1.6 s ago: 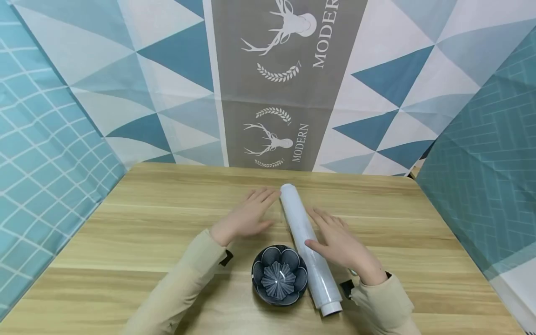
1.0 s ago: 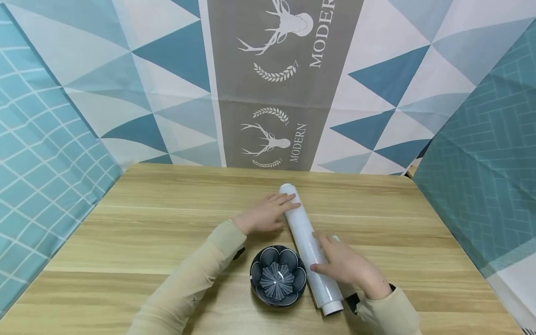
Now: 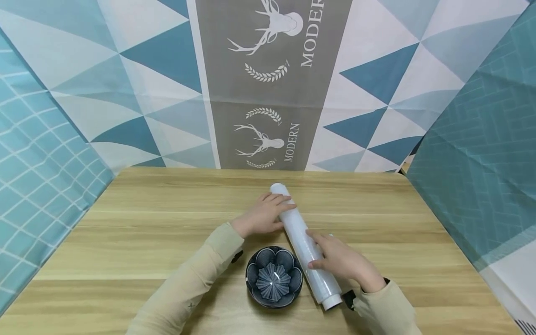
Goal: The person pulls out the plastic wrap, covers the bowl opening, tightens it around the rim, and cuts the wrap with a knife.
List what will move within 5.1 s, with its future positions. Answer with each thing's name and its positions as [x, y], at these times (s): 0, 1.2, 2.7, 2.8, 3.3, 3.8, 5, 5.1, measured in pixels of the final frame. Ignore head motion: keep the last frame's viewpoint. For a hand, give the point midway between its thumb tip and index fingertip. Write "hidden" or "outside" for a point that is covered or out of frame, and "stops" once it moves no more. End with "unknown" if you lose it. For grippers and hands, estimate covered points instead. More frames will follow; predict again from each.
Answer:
roll of plastic wrap: [303, 243] [285, 226] [269, 218] stops
left hand: [286, 216] [262, 210] [244, 212] [243, 212] [240, 215] [240, 216] [231, 229] [230, 228]
right hand: [304, 249] [300, 239] [290, 221] [289, 220] [288, 216] [290, 213] [294, 219] [294, 219]

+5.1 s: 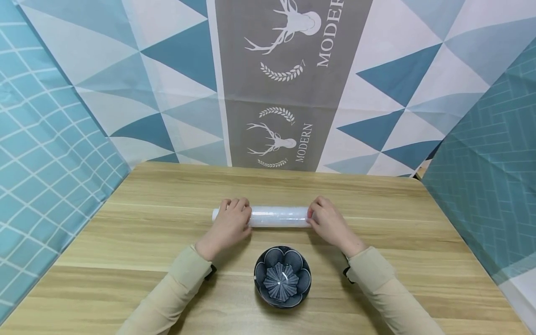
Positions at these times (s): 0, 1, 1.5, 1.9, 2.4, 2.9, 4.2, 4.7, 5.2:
right hand: [305, 219] [305, 218] [306, 218] [308, 219] [309, 221] [308, 223] [312, 229] stops

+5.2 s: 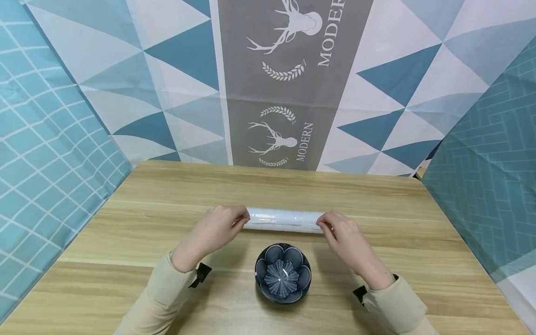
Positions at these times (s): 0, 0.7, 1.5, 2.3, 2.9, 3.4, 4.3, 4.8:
roll of plastic wrap: [281, 220] [281, 223] [280, 227] stops
left hand: [243, 221] [243, 227] [240, 234] [237, 244] [230, 265] [231, 284] [231, 309] [233, 309]
right hand: [315, 226] [320, 230] [324, 234] [327, 245] [329, 267] [328, 287] [324, 310] [322, 311]

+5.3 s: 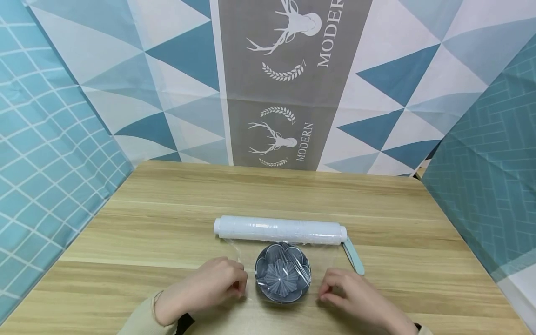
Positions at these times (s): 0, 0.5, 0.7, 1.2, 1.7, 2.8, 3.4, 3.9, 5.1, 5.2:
left hand: [235, 298] [240, 279] [242, 275] [249, 269] [248, 268] [245, 273] [246, 270] [239, 275] [257, 289] [261, 290]
right hand: [316, 302] [313, 290] [312, 284] [312, 278] [310, 278] [310, 278] [309, 275] [318, 263] [298, 224] [296, 224]

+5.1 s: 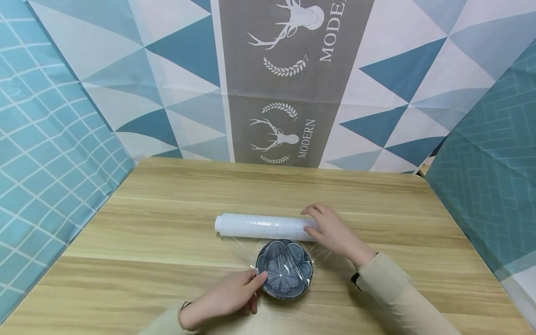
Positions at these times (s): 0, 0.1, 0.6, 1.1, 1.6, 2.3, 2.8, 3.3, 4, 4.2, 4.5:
roll of plastic wrap: [281, 227] [281, 227] [282, 227] [282, 228] [285, 225] [292, 223] [293, 221] [298, 220] [302, 224] [304, 226] [308, 230]
dark flower-patterned bowl: [284, 269] [284, 269] [285, 269] [284, 269] [280, 267] [275, 260] [272, 256] [267, 249] stops
left hand: [258, 286] [261, 287] [271, 286] [268, 285] [262, 280] [254, 269] [250, 262] [245, 254] stops
right hand: [299, 222] [297, 222] [295, 226] [296, 227] [298, 226] [306, 228] [308, 229] [310, 230] [312, 231] [313, 235] [316, 240]

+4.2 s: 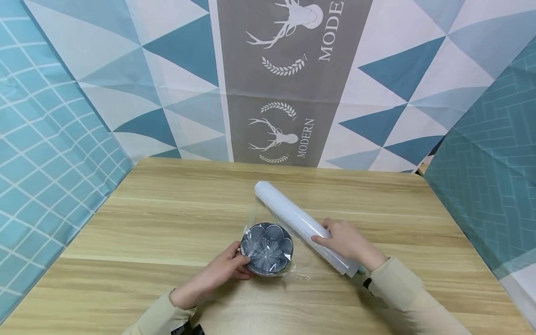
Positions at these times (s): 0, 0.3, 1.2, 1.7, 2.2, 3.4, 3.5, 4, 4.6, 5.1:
roll of plastic wrap: [303, 226] [307, 229] [316, 240] [319, 247] [321, 254] [322, 260] stops
mint green knife: [361, 269] [361, 269] [361, 269] [361, 269] [361, 269] [361, 269] [361, 269] [361, 269] [354, 249] [351, 247]
left hand: [245, 255] [245, 252] [244, 242] [243, 238] [245, 237] [245, 233] [245, 233] [241, 224] [237, 212] [241, 211]
right hand: [313, 235] [316, 240] [320, 254] [322, 260] [323, 269] [322, 278] [323, 278] [336, 260] [348, 257] [346, 250]

